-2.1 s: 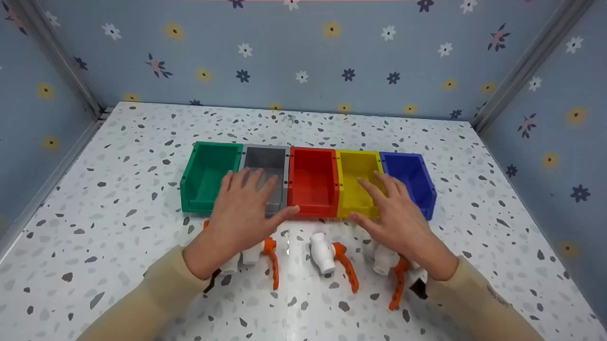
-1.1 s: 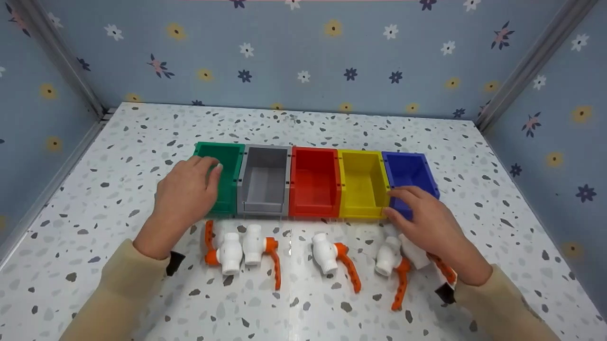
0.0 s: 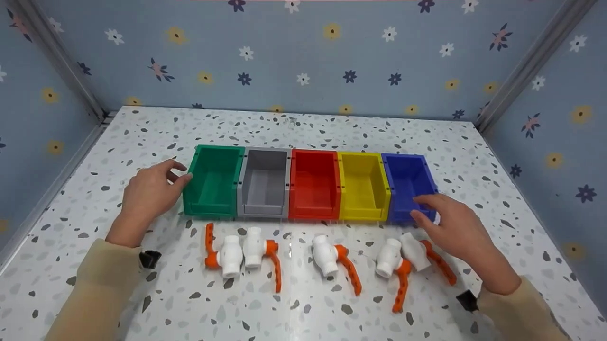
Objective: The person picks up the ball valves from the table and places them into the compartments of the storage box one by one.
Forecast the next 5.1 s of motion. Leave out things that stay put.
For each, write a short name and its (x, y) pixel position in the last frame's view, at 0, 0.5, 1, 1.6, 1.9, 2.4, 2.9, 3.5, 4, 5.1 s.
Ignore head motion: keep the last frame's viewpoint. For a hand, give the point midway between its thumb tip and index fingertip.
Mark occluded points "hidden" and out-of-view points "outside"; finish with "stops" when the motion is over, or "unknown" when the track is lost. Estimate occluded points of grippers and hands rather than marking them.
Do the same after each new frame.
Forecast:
white ball valve with orange handle: (418, 250) (418, 250) (418, 250) (418, 250) (418, 250) (417, 250) (418, 249) (419, 242) (423, 228) (416, 190)
right hand: (405, 202) (409, 208) (403, 233) (399, 249) (399, 251) (398, 251) (398, 247) (399, 239) (402, 223) (397, 185)

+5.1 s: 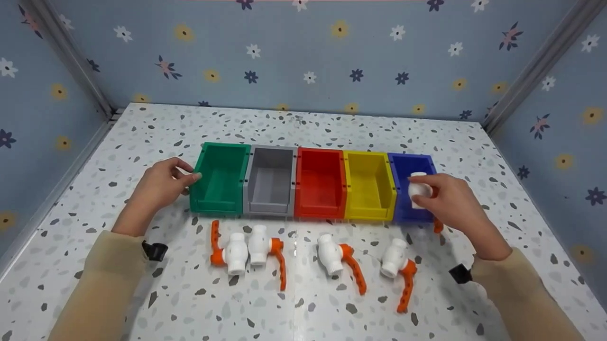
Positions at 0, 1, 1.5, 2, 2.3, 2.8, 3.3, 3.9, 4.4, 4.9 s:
white ball valve with orange handle: (423, 190) (414, 175) (409, 182) stops
right hand: (403, 185) (395, 165) (397, 166) (396, 164) (393, 167) (391, 188) (389, 223) (379, 250) (377, 258) (379, 256)

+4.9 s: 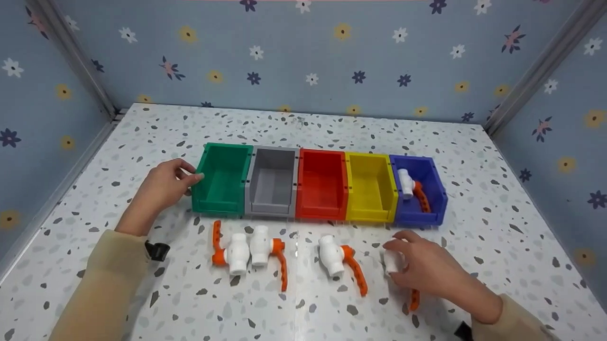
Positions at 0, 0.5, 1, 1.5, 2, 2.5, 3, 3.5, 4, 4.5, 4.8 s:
white ball valve with orange handle: (396, 261) (394, 246) (389, 225) (382, 195) (372, 173) (368, 173) (364, 182) stops
right hand: (380, 258) (375, 242) (371, 223) (363, 193) (355, 171) (351, 169) (349, 179) (350, 182) (351, 179) (351, 177) (351, 175)

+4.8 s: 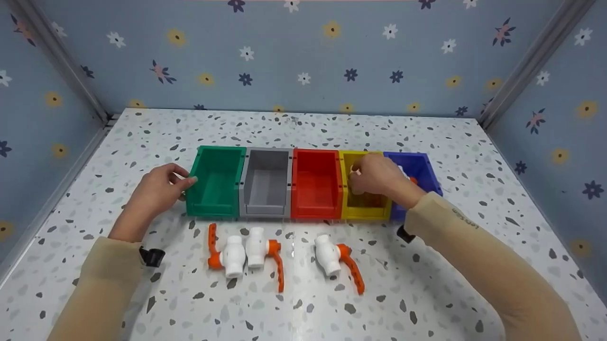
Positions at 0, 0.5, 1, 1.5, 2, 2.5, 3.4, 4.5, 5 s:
white ball valve with orange handle: (332, 256) (332, 256) (332, 256) (332, 256) (332, 256) (332, 257) (328, 232) (324, 190) (318, 181)
right hand: (345, 173) (347, 174) (343, 190) (326, 229) (315, 252) (315, 259) (310, 234) (306, 189) (300, 181)

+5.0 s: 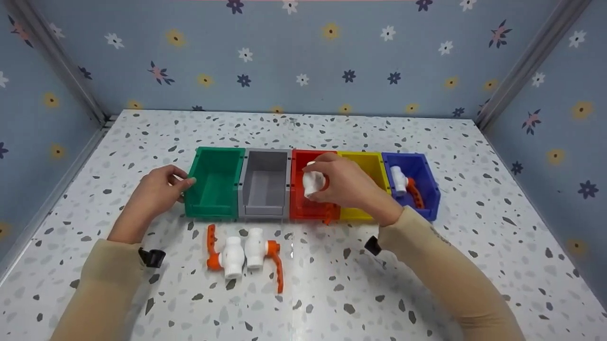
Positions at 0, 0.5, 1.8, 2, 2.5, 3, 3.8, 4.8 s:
right hand: (299, 182) (296, 173) (299, 177) (299, 178) (300, 178) (301, 179) (307, 152) (390, 161)

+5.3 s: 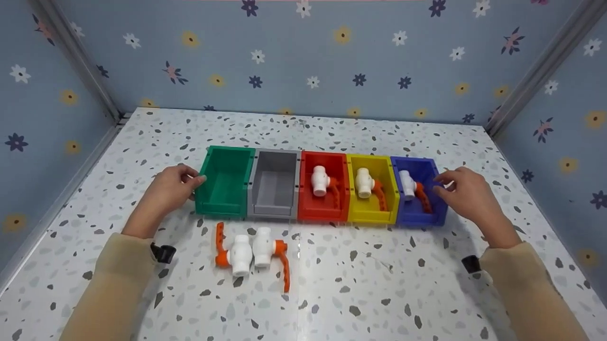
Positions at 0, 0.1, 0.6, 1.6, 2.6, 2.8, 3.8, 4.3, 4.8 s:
white ball valve with orange handle: (267, 247) (267, 247) (267, 247) (267, 247) (267, 247) (267, 247) (269, 250) (270, 238) (265, 224)
left hand: (195, 174) (195, 174) (195, 173) (198, 174) (256, 219) (263, 228) (268, 252) (270, 239) (264, 225)
right hand: (427, 182) (430, 186) (434, 191) stops

